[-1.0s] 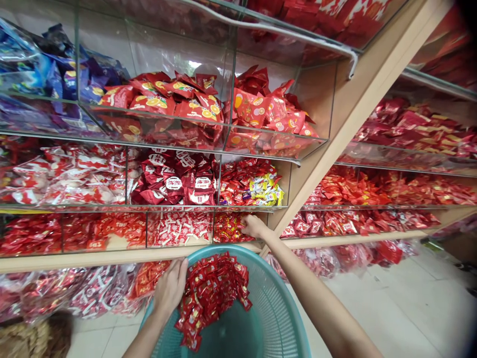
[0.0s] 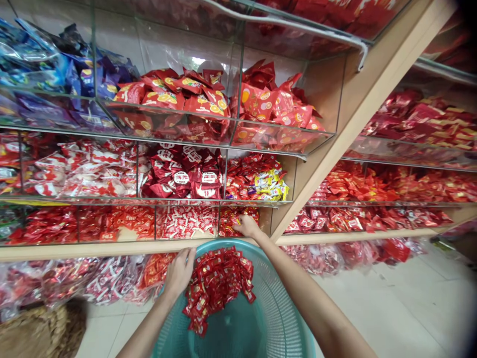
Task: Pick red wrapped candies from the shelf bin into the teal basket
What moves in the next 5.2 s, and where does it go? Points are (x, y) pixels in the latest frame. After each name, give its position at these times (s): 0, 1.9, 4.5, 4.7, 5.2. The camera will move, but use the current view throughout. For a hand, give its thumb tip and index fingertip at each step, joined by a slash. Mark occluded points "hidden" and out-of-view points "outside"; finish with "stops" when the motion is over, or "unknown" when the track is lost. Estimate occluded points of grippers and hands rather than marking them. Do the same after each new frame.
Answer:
handful of red wrapped candies: (237, 224) hidden outside (191, 341) (191, 341)
left hand: (193, 250)/(196, 254) outside/(210, 341) (187, 315)/(191, 326) (177, 280)/(181, 267) (177, 282)/(173, 267)

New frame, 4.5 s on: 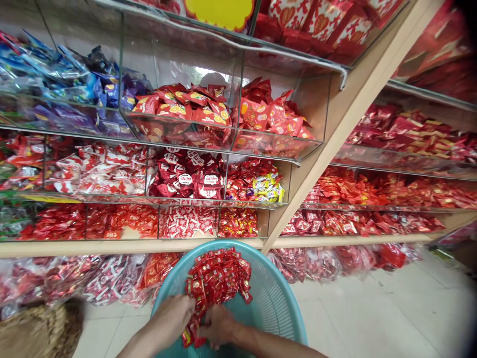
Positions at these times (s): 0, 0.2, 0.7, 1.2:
handful of red wrapped candies: (195, 333) (196, 310) (196, 310) hidden
left hand: (187, 308)/(191, 318) (178, 275)/(182, 263) (178, 278)/(174, 264) (176, 281)/(176, 265)

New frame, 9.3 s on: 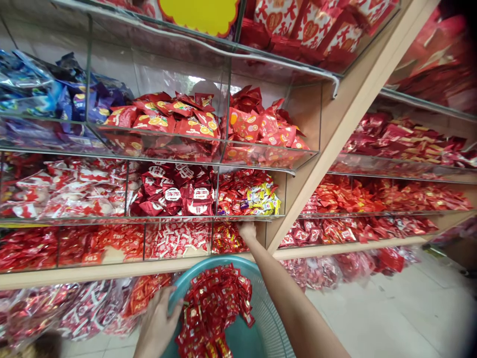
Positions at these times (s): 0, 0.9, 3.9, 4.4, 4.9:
handful of red wrapped candies: hidden (241, 232) outside outside outside
left hand: (179, 297)/(177, 290) (179, 302)/(178, 293) (182, 306)/(181, 298) stops

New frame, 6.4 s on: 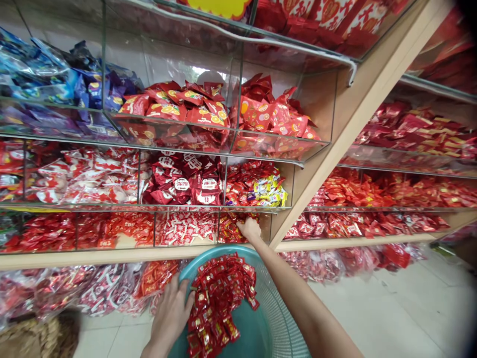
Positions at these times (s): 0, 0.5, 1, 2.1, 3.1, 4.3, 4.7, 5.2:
handful of red wrapped candies: hidden hidden hidden hidden hidden hidden (242, 234) (235, 316)

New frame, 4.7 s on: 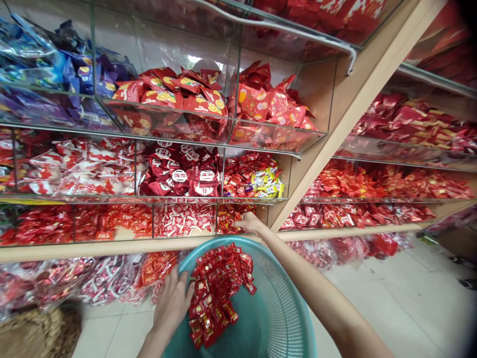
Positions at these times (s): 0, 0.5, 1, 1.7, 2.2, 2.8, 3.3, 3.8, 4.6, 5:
handful of red wrapped candies: (239, 225) (232, 301) (227, 307) (227, 306) (228, 310) (228, 310) hidden hidden hidden hidden
right hand: (231, 226)/(241, 225) (233, 313)/(235, 310) (225, 320)/(229, 312) (226, 313)/(226, 309) unknown

